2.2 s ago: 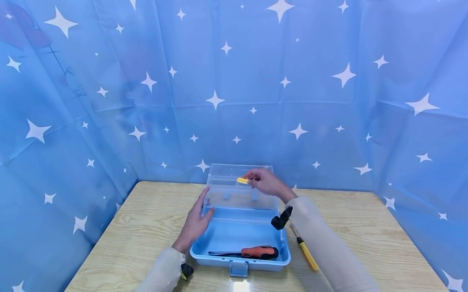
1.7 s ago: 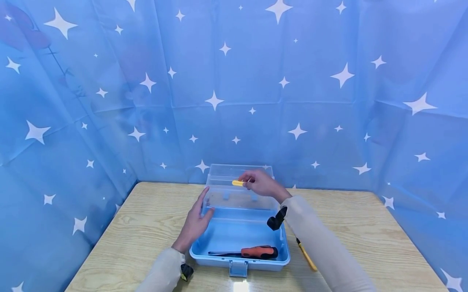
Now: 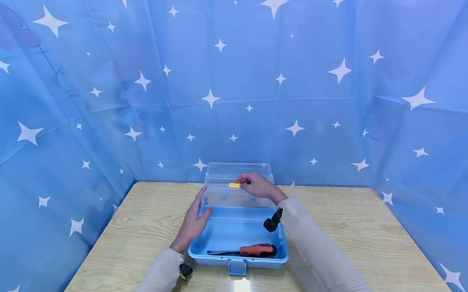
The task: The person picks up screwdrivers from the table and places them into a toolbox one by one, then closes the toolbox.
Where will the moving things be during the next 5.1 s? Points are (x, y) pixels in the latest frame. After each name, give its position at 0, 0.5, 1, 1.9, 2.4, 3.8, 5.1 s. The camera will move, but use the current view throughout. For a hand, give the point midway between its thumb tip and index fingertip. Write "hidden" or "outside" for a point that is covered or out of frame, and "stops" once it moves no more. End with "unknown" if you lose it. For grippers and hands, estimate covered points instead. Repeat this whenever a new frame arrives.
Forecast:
right hand: (243, 185) (243, 185) (243, 186) (246, 182) (251, 181) (289, 198) (304, 212)

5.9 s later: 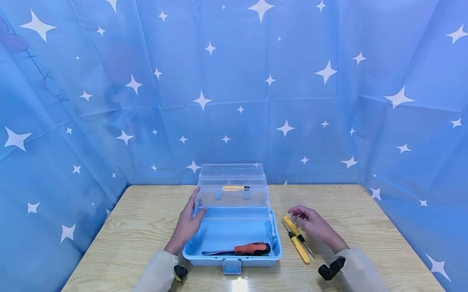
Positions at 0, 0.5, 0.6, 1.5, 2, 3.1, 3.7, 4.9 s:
yellow-handled screwdriver: (296, 232) (296, 232) (296, 232) (296, 232) (295, 231) (298, 228) (299, 224) (300, 222)

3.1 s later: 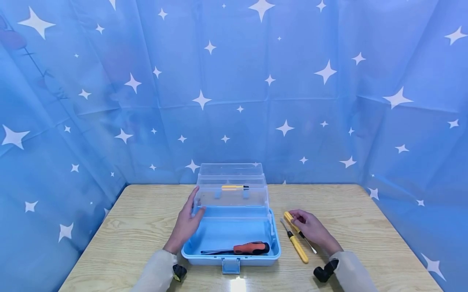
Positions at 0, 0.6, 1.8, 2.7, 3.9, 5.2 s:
yellow-handled screwdriver: (297, 228) (298, 224) (299, 222) (299, 217) (286, 196) (268, 181)
right hand: (297, 217) (298, 214) (301, 212) (299, 208) (288, 191) (270, 179)

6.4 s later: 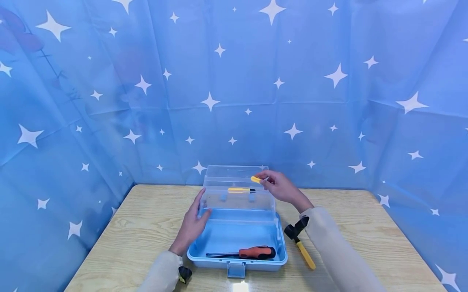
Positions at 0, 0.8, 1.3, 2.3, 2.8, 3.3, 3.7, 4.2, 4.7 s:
yellow-handled screwdriver: (260, 182) (254, 179) (248, 179) (247, 182) (242, 182) (237, 184) stops
right hand: (263, 180) (255, 178) (249, 179) (246, 181) (241, 182) (237, 183) stops

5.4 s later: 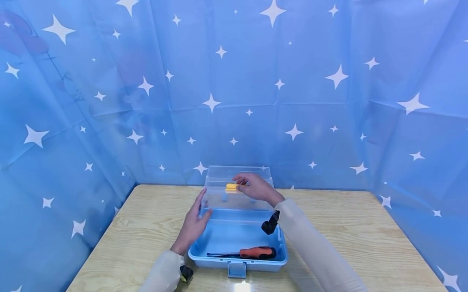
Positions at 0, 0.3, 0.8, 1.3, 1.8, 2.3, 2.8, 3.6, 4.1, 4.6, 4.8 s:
right hand: (239, 185) (240, 184) (242, 181) (256, 177) (283, 187) (300, 205) (308, 218) (304, 233) (301, 236) stops

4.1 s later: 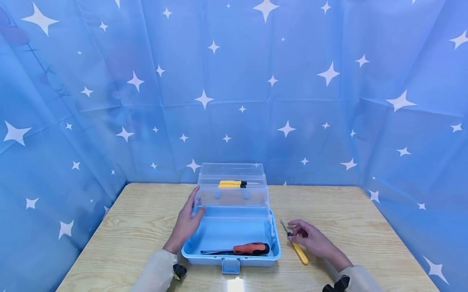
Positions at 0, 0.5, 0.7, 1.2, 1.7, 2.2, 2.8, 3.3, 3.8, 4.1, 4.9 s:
yellow-handled screwdriver: (295, 244) (295, 244) (296, 244) (296, 244) (297, 244) (299, 241) (300, 239) (301, 236) (302, 227) (296, 212) (295, 195)
right hand: (294, 232) (292, 234) (292, 235) (293, 233) (294, 235) (296, 233) (298, 231) (299, 229) (299, 217) (297, 211) (297, 194)

